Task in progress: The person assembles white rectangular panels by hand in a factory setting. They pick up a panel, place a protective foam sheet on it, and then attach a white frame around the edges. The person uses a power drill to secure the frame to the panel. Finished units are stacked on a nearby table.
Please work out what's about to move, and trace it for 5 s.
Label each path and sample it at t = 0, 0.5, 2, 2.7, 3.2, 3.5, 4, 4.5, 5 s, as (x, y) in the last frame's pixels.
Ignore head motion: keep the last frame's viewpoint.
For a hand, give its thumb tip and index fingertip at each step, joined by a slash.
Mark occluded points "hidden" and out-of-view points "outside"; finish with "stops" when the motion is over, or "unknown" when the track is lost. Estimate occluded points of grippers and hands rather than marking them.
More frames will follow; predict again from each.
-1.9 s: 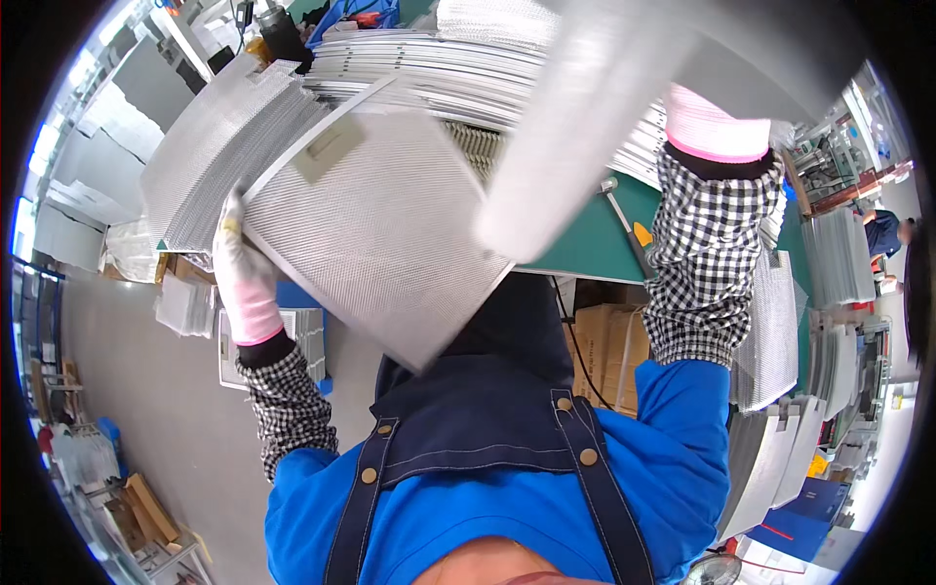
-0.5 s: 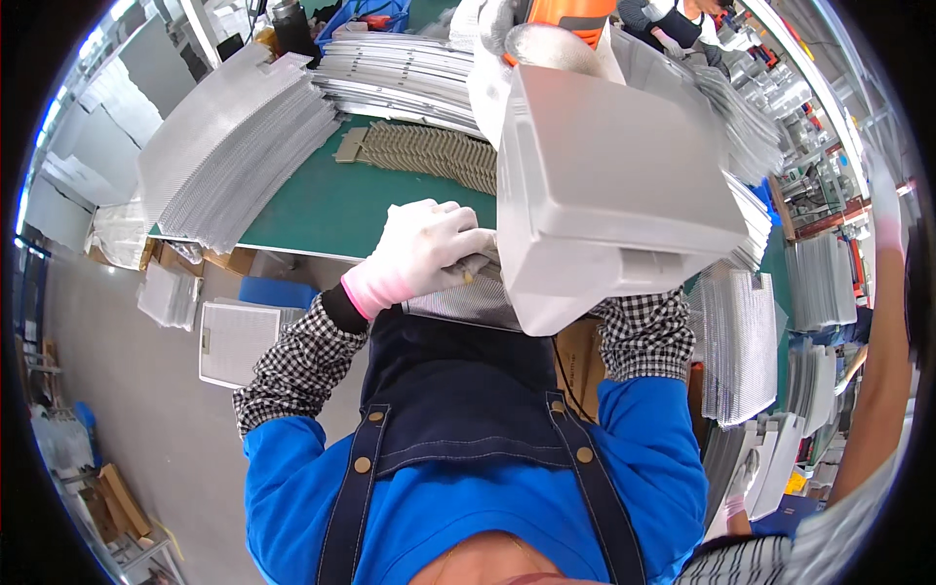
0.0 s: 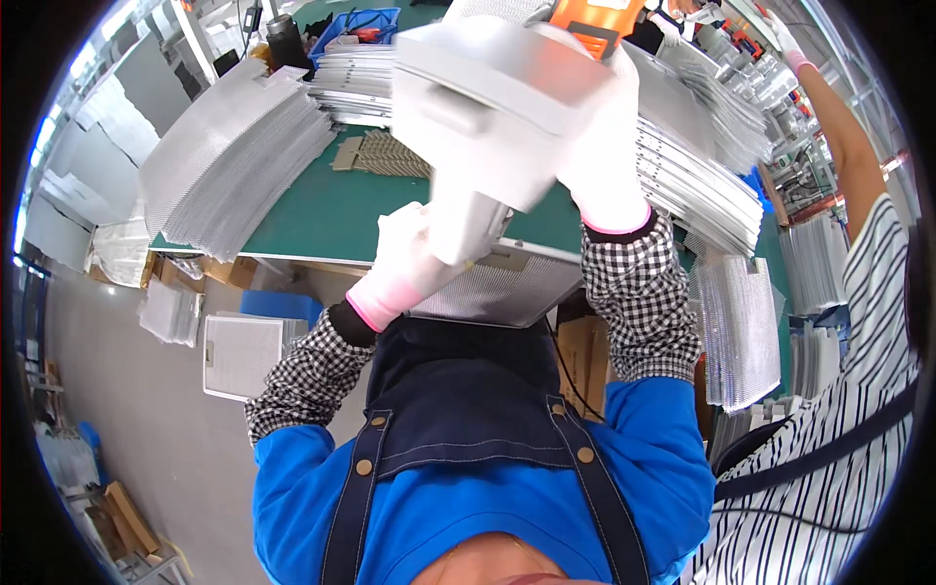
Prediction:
framed mesh filter panel: (490, 285) (398, 239) (382, 316) (367, 287) (367, 287) (294, 246) (131, 382) (240, 366) (244, 361)
power drill with white screw feeder: (512, 110) (574, 57) hidden hidden (592, 17) stops
small mallet with black grip: (603, 233) (603, 233) (312, 215) (510, 226) (524, 222) (599, 238) (601, 251) stops
left hand: (465, 251)/(470, 215) (315, 242)/(327, 249) (315, 278)/(326, 287) (316, 339)/(320, 334) (348, 350)/(348, 340) (290, 343)/(283, 329) (163, 421)/(159, 426) (232, 415)/(242, 420) (212, 324)/(188, 330)
right hand: (545, 60)/(540, 13) (632, 78)/(637, 44) (319, 223)/(310, 206) (500, 231)/(498, 213) (517, 224)/(517, 208) (595, 219)/(598, 216) (698, 151)/(710, 155) (741, 130)/(750, 133) (706, 145)/(727, 153)

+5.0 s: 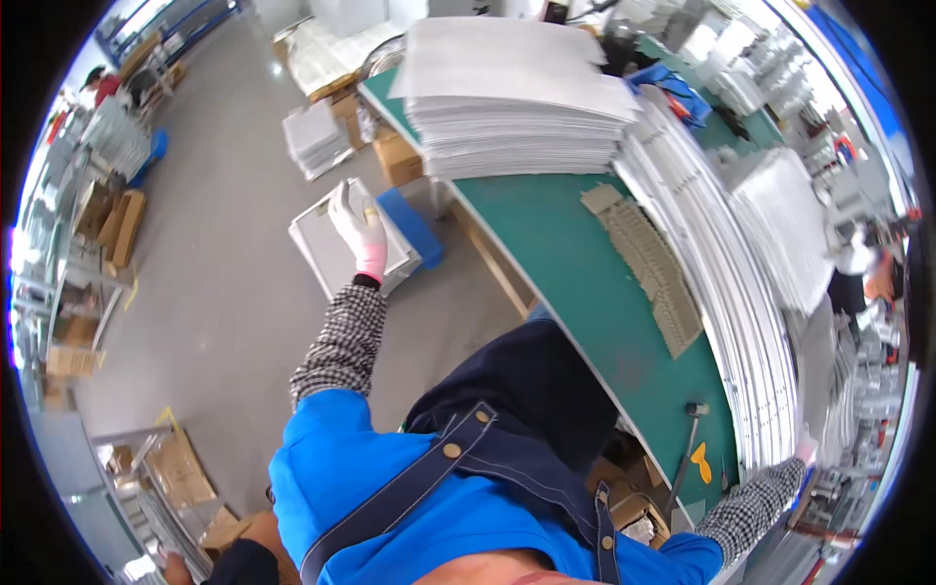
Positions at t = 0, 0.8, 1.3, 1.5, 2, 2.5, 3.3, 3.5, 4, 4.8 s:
notched mesh sheet: (512, 61) (547, 61) (576, 193) (583, 251) (614, 338) (605, 364) (605, 366) (605, 363) (605, 364) (601, 372)
notched mesh sheet: hidden (842, 405) (848, 417) (786, 412) (710, 448) (683, 386) (617, 389) (617, 389) (613, 385) hidden
notched mesh sheet: hidden hidden hidden hidden hidden hidden (803, 246) (803, 246) (791, 231) (668, 360)
left hand: (368, 202)/(342, 185) (636, 49)/(623, 19) unknown
right hand: (805, 424)/(810, 441) (839, 437)/(842, 436) (831, 477)/(839, 468) (787, 474)/(797, 463) (740, 494)/(744, 486) (689, 449)/(694, 434) (728, 401)/(729, 394) (812, 324)/(818, 316) (807, 255)/(821, 254) (688, 395)/(693, 374)

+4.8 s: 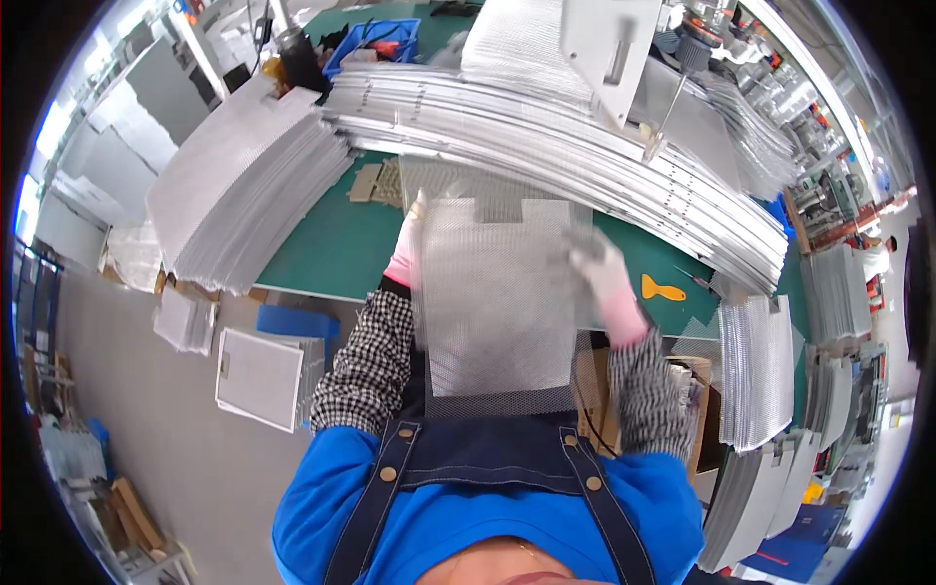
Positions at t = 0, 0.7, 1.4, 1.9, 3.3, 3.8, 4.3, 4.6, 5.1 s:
notched mesh sheet: (500, 303) (500, 308) (495, 294) (498, 304) (487, 292) (496, 303) (500, 304) (490, 281) (506, 299)
notched mesh sheet: (500, 263) (504, 313) hidden hidden hidden hidden hidden hidden hidden
notched mesh sheet: (753, 124) (753, 124) (764, 142) (617, 285) hidden hidden hidden hidden hidden
notched mesh sheet: (763, 369) (763, 369) (763, 369) (763, 369) (772, 375) (560, 294) (506, 313) hidden hidden
left hand: (419, 189)/(462, 191) (408, 188)/(463, 187) (407, 188)/(454, 189) (405, 186)/(460, 188) (397, 184)/(445, 181) (397, 185)/(454, 186) (397, 187)/(456, 187) (365, 182)/(441, 166) (416, 222)/(451, 191)
right hand: (573, 261)/(564, 239) (565, 332)/(559, 314) (739, 177)/(763, 179) (655, 281)/(659, 265) (751, 376)/(767, 356) (616, 299)/(614, 276) (562, 301)/(556, 280) (568, 292)/(596, 250) (548, 356)/(548, 342)

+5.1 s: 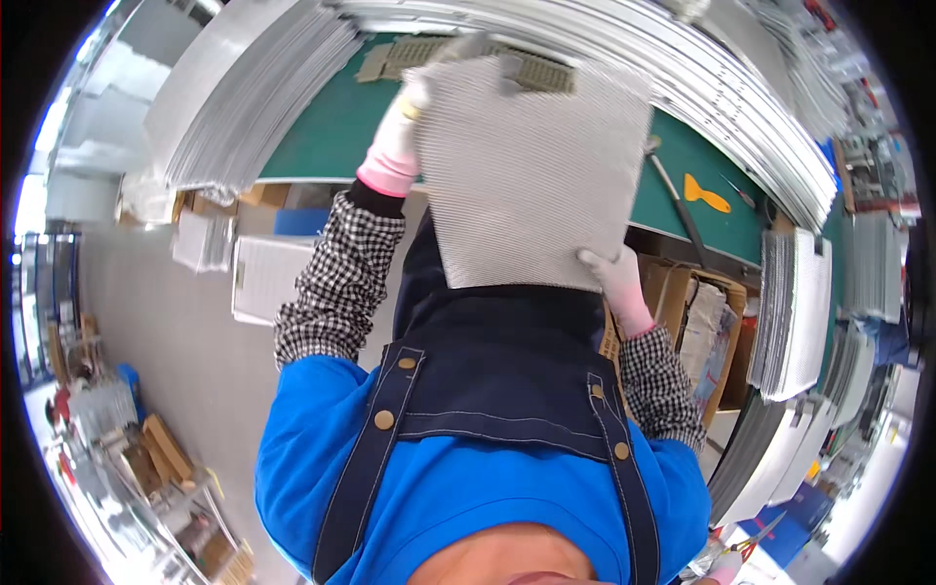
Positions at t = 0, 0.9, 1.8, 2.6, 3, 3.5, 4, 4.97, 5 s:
notched mesh sheet: (529, 178) (538, 108) (520, 211) (532, 206) (525, 223) (528, 214) stops
beige plastic latch plate: hidden hidden hidden (632, 78) (553, 97) (545, 116) (542, 118) (559, 139) (559, 137)
left hand: (415, 83)/(463, 57) (367, 28)/outside (409, 164)/(490, 113) (448, 108)/(506, 99) (420, 122)/(506, 109) (514, 130)/(511, 87) (527, 127)/(512, 101) (529, 154)/(544, 124) (524, 153)/(542, 120)
right hand: (576, 251)/(577, 236) (593, 191)/(593, 166) (607, 286)/(592, 274) (653, 97)/(644, 81) (581, 105)/(576, 105) (575, 114)/(565, 108) (569, 115)/(563, 101) (594, 142)/(596, 135) (595, 141)/(596, 134)

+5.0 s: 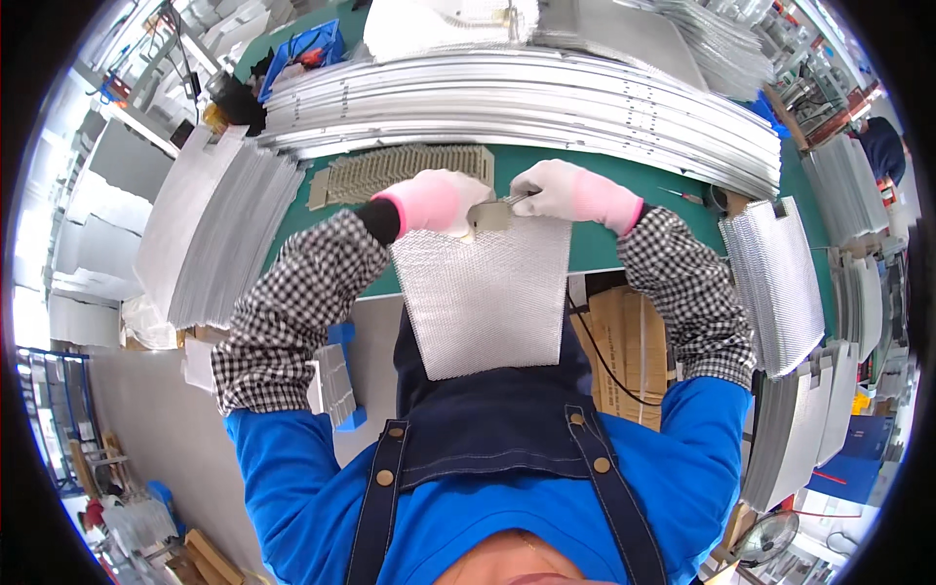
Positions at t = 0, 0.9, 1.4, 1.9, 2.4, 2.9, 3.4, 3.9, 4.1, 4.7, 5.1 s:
notched mesh sheet: (486, 292) (484, 289) (482, 291) (488, 277) (484, 275) (482, 292) (468, 300) (466, 303) (472, 300) (433, 295) (422, 300)
beige plastic latch plate: (490, 216) (469, 211) (476, 220) (481, 202) (485, 198) (497, 224) (478, 240) (465, 253) (469, 249) (388, 266) (375, 273)
long white metal frame strip: hidden hidden hidden hidden hidden (450, 174) (462, 216) (459, 229) (463, 229) (398, 232) (378, 242)
left hand: (464, 241)/(474, 204) (445, 232)/(444, 210) (437, 234)/(440, 214) (400, 202)/(405, 190) (404, 195)/(407, 183) (414, 224)/(420, 215) (394, 252)/(392, 239) (369, 277)/(357, 240) (373, 269)/(364, 233) (339, 289)/(325, 290) (332, 294)/(326, 296)
right hand: (520, 211)/(522, 202) (489, 209)/(467, 190) (495, 220)/(464, 200) (650, 137)/(651, 129) (635, 126)/(632, 110) (568, 176)/(561, 161) (478, 223)/(472, 209) (573, 218)/(572, 206) (565, 221)/(572, 213) (488, 223)/(485, 210) (494, 263)/(493, 249)

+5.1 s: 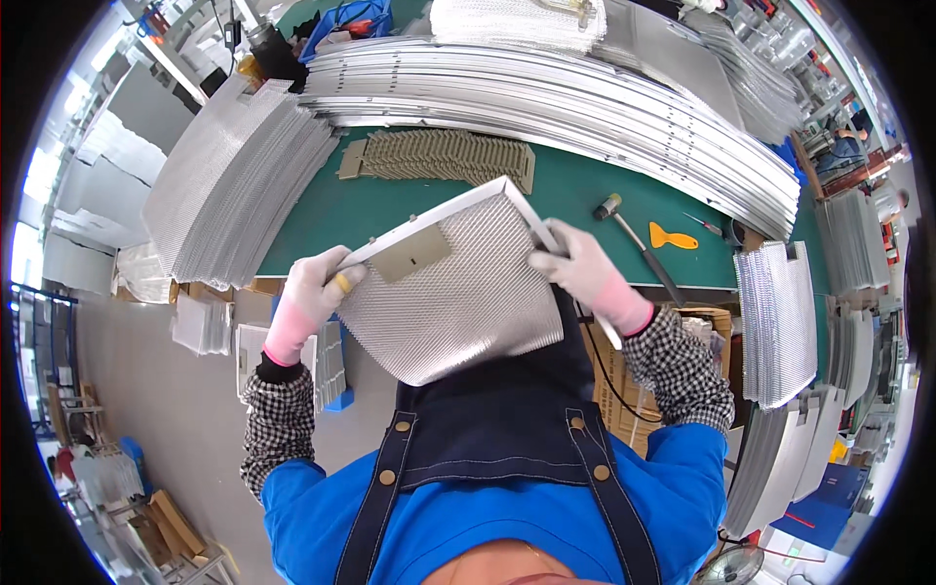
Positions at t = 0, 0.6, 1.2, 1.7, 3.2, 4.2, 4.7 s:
notched mesh sheet: (453, 288) (453, 284) (525, 224) (530, 215) (601, 158) (510, 308) (468, 334)
beige plastic latch plate: (409, 253) (405, 241) (556, 127) (578, 113) (727, 54) (437, 289) (359, 360)
long white metal frame strip: (417, 222) (410, 210) (554, 100) (577, 85) (744, 30) (378, 280) (340, 363)
left hand: (360, 268)/(350, 270) (337, 257)/(336, 257) (428, 194)/(436, 189) (438, 245)/(442, 230) (421, 249)/(408, 213) (428, 344)/(444, 311) (428, 264)/(426, 250)
right hand: (532, 261)/(530, 248) (530, 295)/(528, 279) (624, 244)/(608, 226) (631, 245)/(619, 224) (715, 235)/(698, 208) (529, 251)/(522, 235) (527, 259)/(527, 246)

